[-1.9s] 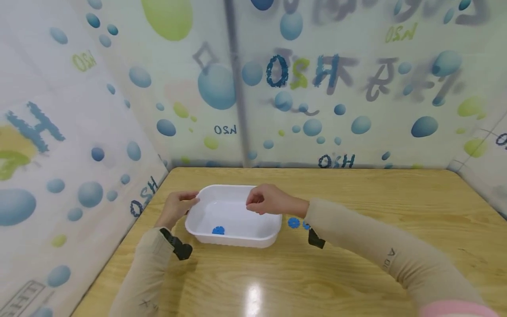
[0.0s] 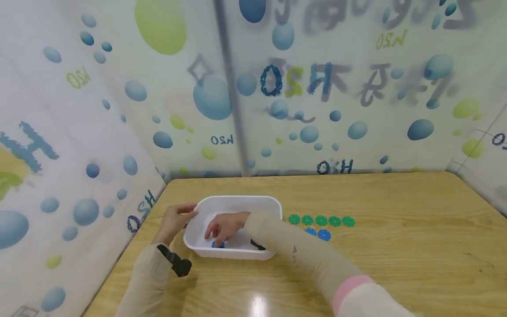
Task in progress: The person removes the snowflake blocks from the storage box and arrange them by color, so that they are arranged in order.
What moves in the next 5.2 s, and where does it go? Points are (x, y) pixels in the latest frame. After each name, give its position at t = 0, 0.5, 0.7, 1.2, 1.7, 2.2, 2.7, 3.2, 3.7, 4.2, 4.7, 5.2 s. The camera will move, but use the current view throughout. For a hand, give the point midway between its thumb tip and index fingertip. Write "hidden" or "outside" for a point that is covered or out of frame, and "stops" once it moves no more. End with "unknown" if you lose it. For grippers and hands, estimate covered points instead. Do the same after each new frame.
blue snowflake block: (218, 244) (215, 243) (216, 243) (217, 230) (233, 216) (295, 217) (330, 223) (341, 233) stops
right hand: (206, 243) (211, 246) (211, 244) (210, 229) (227, 214) (289, 214) (326, 220) (336, 229) (337, 230) (337, 230) (336, 219) (285, 203)

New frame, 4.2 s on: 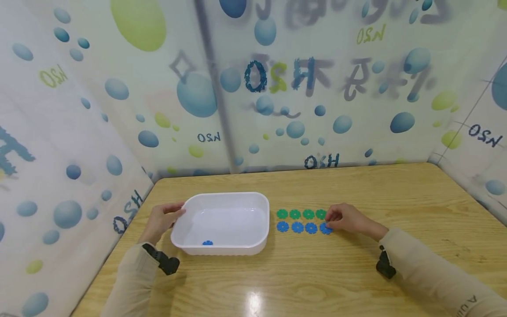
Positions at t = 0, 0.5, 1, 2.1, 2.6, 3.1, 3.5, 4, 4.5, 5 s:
blue snowflake block: (208, 244) (208, 244) (208, 244) (208, 244) (208, 244) (207, 243) (207, 242) (213, 229) (214, 221) (217, 203)
right hand: (323, 224) (321, 213) (270, 198) (197, 213) (200, 236) (201, 244) (201, 244) (208, 229) (208, 218) (210, 201)

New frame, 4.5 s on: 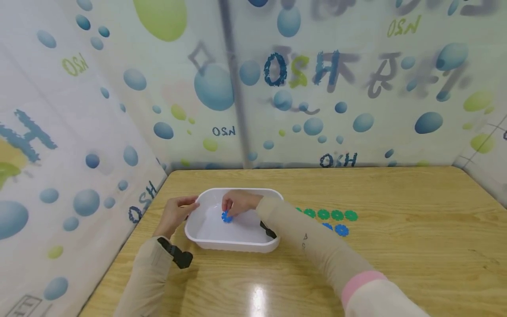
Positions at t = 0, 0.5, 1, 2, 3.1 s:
blue snowflake block: (227, 217) (231, 199) (296, 208) (359, 229) hidden
right hand: (221, 214) (225, 196) (290, 204) (354, 226) unknown

